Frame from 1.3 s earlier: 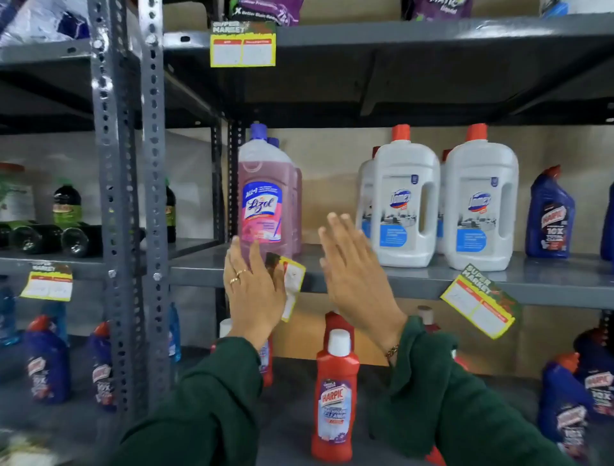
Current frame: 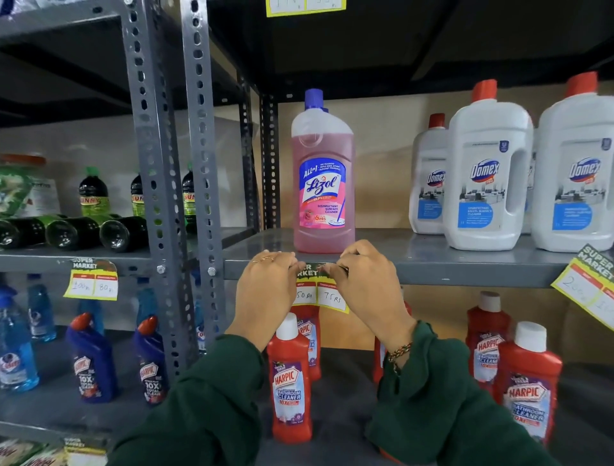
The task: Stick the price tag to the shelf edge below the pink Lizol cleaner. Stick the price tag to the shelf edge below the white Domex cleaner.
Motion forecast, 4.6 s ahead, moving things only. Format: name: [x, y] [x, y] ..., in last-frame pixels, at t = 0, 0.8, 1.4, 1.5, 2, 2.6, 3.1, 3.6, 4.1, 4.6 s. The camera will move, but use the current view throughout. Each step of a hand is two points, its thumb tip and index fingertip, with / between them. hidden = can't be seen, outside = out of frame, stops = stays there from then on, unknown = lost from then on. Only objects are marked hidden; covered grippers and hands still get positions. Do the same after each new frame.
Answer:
yellow price tag marked 200/160: [590, 285] [590, 285] [590, 285] [590, 285] [580, 284] [593, 287] [599, 311] [597, 293] [594, 293] [593, 290]
left hand: [297, 263]/[291, 273] [295, 259]/[298, 255] [323, 250]/[324, 237] [382, 254]/[383, 242] [538, 276]/[519, 256] [589, 265]/[567, 270] [584, 284]/[571, 296] [574, 264]/[566, 275] [570, 263]/[556, 257] [550, 261]/[551, 254]
right hand: [327, 267]/[341, 271] [335, 260]/[345, 259] [389, 255]/[382, 249] [457, 257]/[442, 243] [608, 291]/outside outside [611, 281]/outside outside [600, 265]/outside outside/[613, 264]

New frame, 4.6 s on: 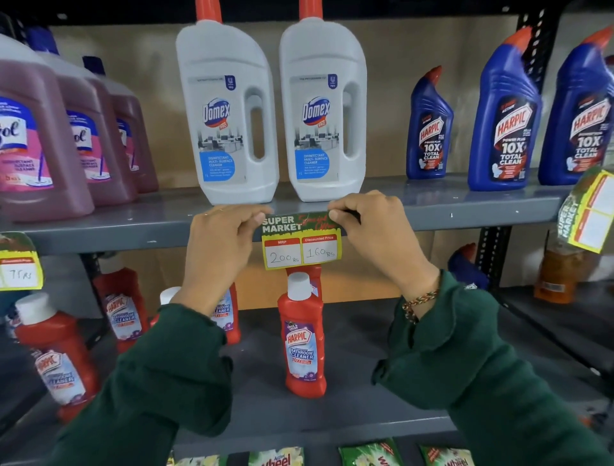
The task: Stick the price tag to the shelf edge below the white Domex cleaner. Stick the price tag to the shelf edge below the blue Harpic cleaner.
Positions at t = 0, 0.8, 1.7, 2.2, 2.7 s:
yellow price tag marked 120/100: [588, 209] [593, 225] [597, 235] [600, 223] [596, 222]
left hand: [259, 213]/[266, 205] [533, 210]/[511, 200] [564, 214]/[555, 218] [588, 196]/[555, 206] [560, 204]/[551, 184]
right hand: [334, 210]/[329, 211] [590, 189]/[583, 188] [593, 215]/[598, 212] [591, 201]/[597, 202] [594, 199]/[604, 184]

